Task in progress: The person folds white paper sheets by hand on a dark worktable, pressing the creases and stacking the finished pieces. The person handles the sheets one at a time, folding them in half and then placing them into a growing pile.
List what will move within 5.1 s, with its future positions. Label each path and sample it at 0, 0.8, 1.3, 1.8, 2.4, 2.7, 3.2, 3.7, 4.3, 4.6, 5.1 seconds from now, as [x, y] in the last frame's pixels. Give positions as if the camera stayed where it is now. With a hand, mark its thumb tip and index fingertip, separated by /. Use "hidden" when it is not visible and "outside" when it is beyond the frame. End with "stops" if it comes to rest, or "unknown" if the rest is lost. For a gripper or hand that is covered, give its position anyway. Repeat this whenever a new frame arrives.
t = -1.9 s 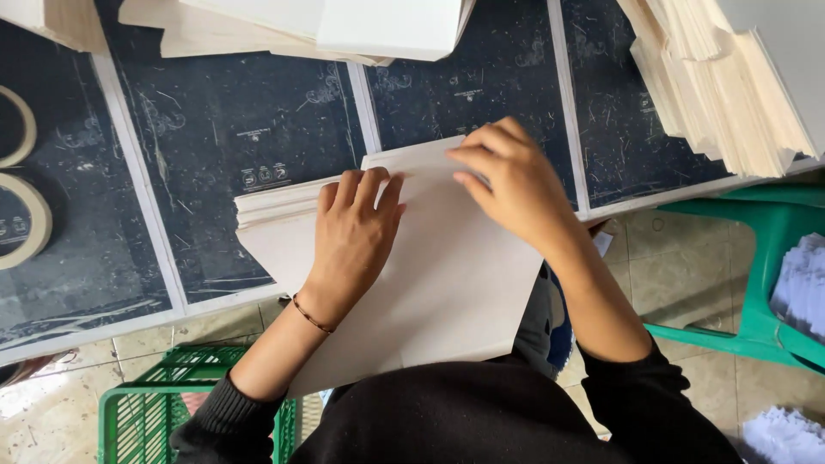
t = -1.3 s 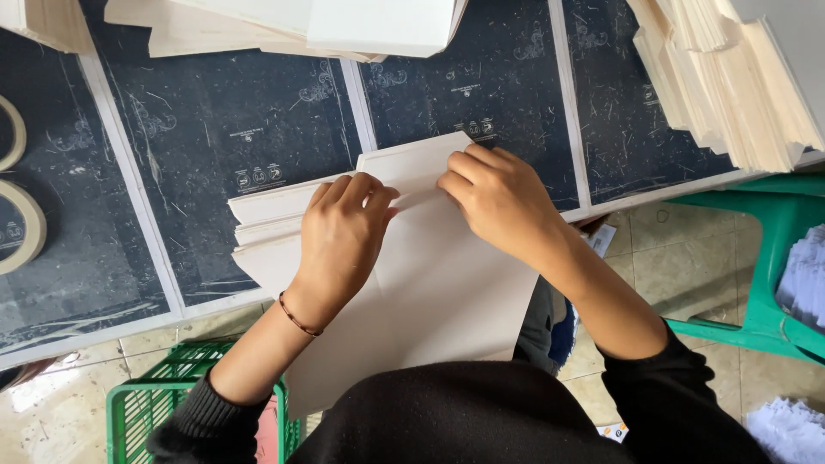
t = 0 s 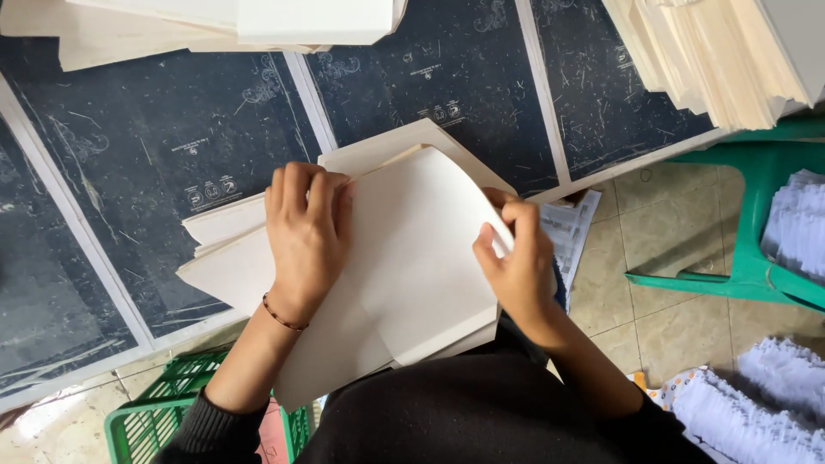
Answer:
white paper folder sheet: [367, 271] [359, 276] [367, 261] [216, 38] [175, 20] [175, 20] [175, 20] [175, 20] [175, 20] [175, 20] hidden
white paper folder sheet: hidden hidden hidden [371, 304] [380, 287] [380, 294] [384, 294] [363, 259] [353, 260] [341, 247] [202, 53]
left hand: [345, 181]/[340, 186] [350, 187]/[344, 189] [292, 179]/[296, 171] [325, 224]/[325, 199] [356, 205]/[360, 196] [357, 199]/[356, 212] [378, 211]/[373, 210] [329, 172]/[330, 176] [330, 173]/[333, 174] [279, 179]/[287, 179] [256, 260]/[277, 249]
right hand: [483, 224]/[502, 220] [455, 300]/[452, 169] [490, 251]/[491, 259] [431, 11]/outside [423, 177]/[419, 176] [418, 178]/[424, 188] [444, 216]/[430, 201] [474, 200]/[484, 201] [370, 322]/[398, 195] [454, 242]/[462, 188] [442, 9]/outside

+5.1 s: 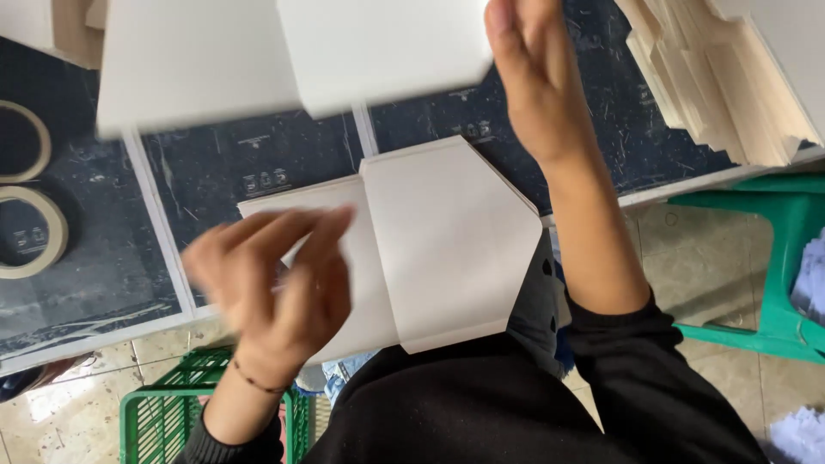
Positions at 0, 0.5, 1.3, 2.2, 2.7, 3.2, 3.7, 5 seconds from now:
white paper folder sheet: [297, 54] [261, 20] [261, 20] [261, 20] [261, 20] [261, 20] hidden hidden
white paper folder sheet: [393, 255] [400, 257] [397, 288] [396, 249] [385, 246] [386, 243] [315, 97] [235, 38]
left hand: [320, 215]/[340, 206] [392, 192]/[392, 167] [384, 198]/[387, 204] [372, 162]/[371, 167] [375, 165]/[376, 165] [362, 157]/[363, 158] [283, 214]/[270, 184] [388, 201]/[393, 203]
right hand: [493, 28]/outside [450, 179]/[445, 158] [448, 188]/[451, 193] [506, 204]/[529, 195] [418, 249]/[450, 178] [465, 235]/[505, 150] [494, 80]/outside [445, 189]/[447, 191]

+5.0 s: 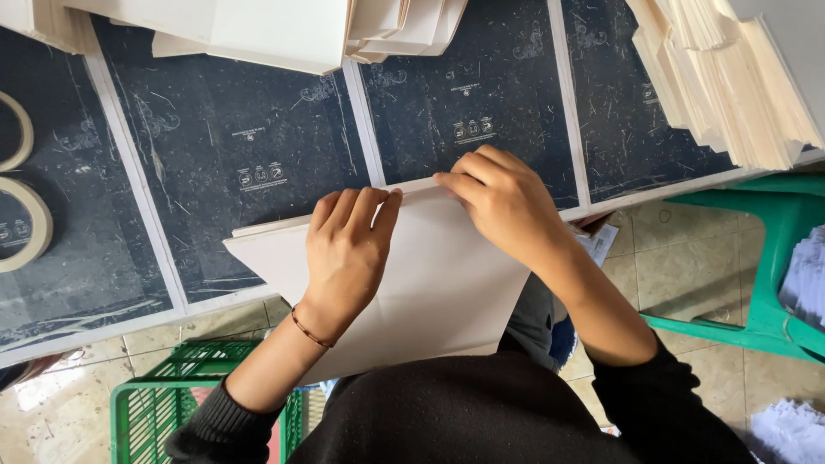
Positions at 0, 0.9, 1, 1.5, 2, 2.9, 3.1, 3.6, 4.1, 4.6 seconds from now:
white paper folder sheet: [397, 277] [394, 268] [394, 265] [383, 265] [382, 261] [215, 36] stops
white paper folder sheet: hidden hidden hidden hidden hidden [388, 274] [392, 273] [392, 277] [393, 281] [438, 265]
left hand: [388, 200]/[392, 202] [371, 192]/[372, 194] [363, 188]/[368, 187] [368, 189]/[371, 189] [351, 183]/[358, 182] [375, 195]/[384, 178] [380, 192]/[387, 181] [379, 195]/[385, 188] [391, 201]/[391, 211] [395, 193]/[393, 193]
right hand: [446, 187]/[448, 189] [509, 225]/[529, 204] [506, 227]/[534, 219] [418, 281]/[455, 207] [472, 258]/[500, 193] [435, 161]/[424, 144] [443, 176]/[436, 171] [443, 181]/[435, 180] [432, 192]/[442, 205] [491, 212]/[505, 178]

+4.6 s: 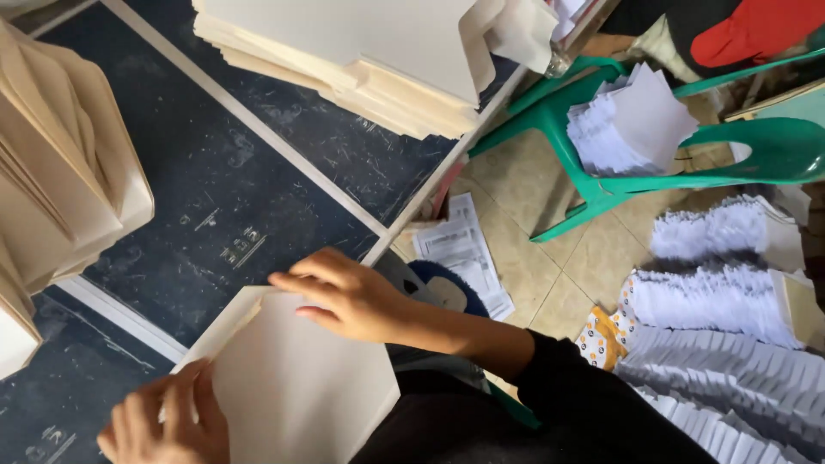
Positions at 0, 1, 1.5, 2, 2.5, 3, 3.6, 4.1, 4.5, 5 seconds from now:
white paper folder sheet: [284, 393] [252, 378] [234, 390] outside outside stops
white paper folder sheet: hidden hidden hidden [284, 405] [287, 395] [290, 382] [292, 385] [294, 390] [244, 360] [232, 340]
left hand: [196, 366]/[198, 364] [182, 356]/[175, 364] [127, 388]/[113, 386] [222, 457]/[249, 414] [201, 361]/[185, 347] [210, 364]/[193, 350] [211, 364]/[199, 365] [240, 367]/[211, 359] [140, 333]/[134, 336] [140, 311]/[122, 310]
right hand: [298, 311]/[276, 287] [282, 447]/[252, 342] [315, 357]/[282, 312] [29, 245]/outside [205, 325]/[216, 321] [243, 309]/[249, 315] [238, 311]/[266, 331] [288, 335]/[258, 333] [308, 276]/[314, 256] [288, 265]/[292, 275]

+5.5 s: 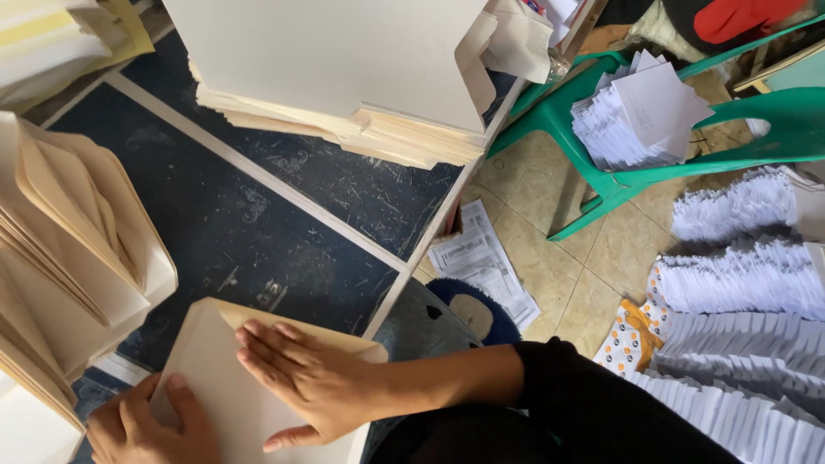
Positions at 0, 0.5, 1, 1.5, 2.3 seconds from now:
white paper folder sheet: [239, 400] [249, 428] outside outside outside
left hand: [170, 379]/[155, 385] [155, 388]/[141, 385] outside outside [233, 292]/[113, 260]
right hand: [266, 448]/[242, 352] [336, 293]/[314, 258] [341, 349]/[336, 350] outside [76, 248]/[139, 226]

